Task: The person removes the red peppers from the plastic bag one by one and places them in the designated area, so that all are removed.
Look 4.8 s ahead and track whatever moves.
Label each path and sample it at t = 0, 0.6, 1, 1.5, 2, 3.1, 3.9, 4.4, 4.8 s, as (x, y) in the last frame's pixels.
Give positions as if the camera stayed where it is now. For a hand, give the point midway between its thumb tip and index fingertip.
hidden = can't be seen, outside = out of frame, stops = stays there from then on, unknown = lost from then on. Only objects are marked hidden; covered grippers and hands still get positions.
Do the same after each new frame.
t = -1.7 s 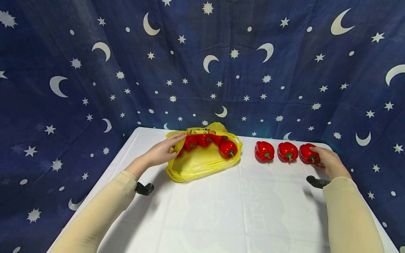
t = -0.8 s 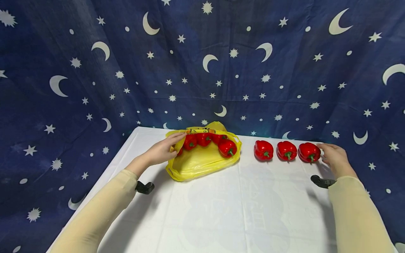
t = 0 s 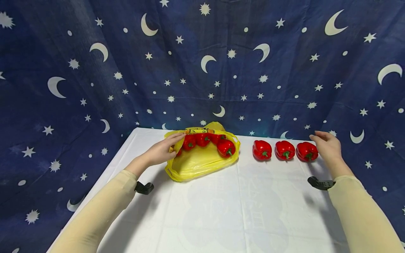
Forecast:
red bell pepper: (226, 148) (226, 148) (226, 148) (226, 148) (226, 148) (224, 148) (216, 153) stops
right hand: (319, 133) (287, 127) (264, 133) (248, 140) (233, 146) (226, 149) (217, 154) stops

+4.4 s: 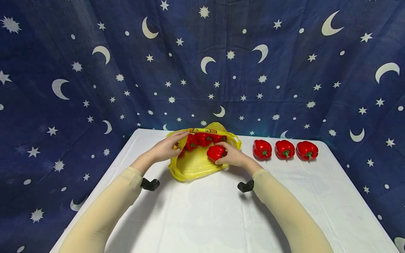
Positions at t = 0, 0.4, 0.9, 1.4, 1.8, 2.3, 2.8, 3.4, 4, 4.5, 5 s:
red bell pepper: (216, 153) (217, 153) (218, 153) (228, 149) (245, 144) (287, 135) (321, 137) (332, 146) (328, 150) stops
right hand: (217, 154) (217, 154) (218, 154) (230, 150) (248, 144) (291, 135) (327, 137) (340, 145) (337, 151) stops

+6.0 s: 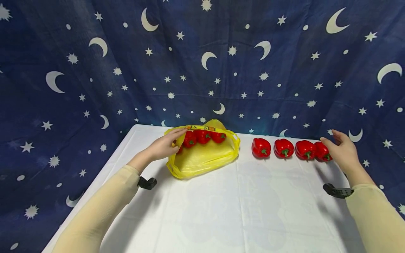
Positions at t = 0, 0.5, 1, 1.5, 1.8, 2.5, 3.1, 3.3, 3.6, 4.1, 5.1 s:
left hand: (184, 138) (183, 137) (183, 137) (183, 137) (183, 137) (181, 134) (180, 134) (179, 134) (179, 134) (180, 131) (179, 131)
right hand: (333, 134) (292, 125) (251, 134) (218, 145) (207, 146) (193, 143) (190, 138) (188, 138) (187, 137) (185, 140) (190, 146)

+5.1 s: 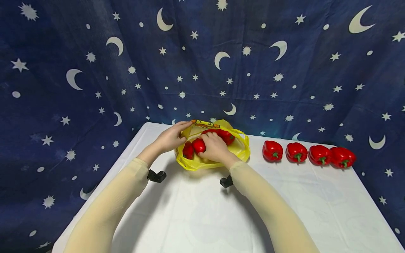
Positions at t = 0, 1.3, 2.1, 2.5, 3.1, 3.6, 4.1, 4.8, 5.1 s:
red bell pepper: (200, 145) (205, 150) (205, 149) (209, 146) (241, 147) (263, 163) (274, 173) (279, 175) (279, 175)
right hand: (200, 146) (203, 149) (203, 149) (209, 146) (242, 148) (265, 163) (276, 172) (279, 175) (280, 175)

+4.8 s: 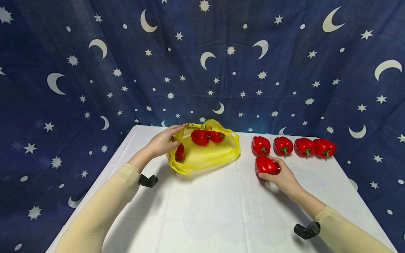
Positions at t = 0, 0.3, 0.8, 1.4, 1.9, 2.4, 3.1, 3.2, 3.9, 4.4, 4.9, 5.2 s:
right hand: (267, 167) (268, 167) (268, 167) (269, 167) (274, 155) (247, 146) (198, 146) (194, 146) (182, 148) (183, 146) (181, 148) (176, 151)

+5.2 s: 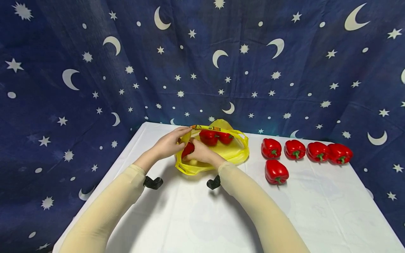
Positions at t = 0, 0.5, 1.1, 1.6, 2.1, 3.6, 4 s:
red bell pepper: (188, 150) (189, 150) (192, 149) (201, 149) (209, 148) (255, 141) (288, 144)
right hand: (184, 150) (185, 149) (192, 149) (201, 150) (211, 149) (259, 142) (291, 143)

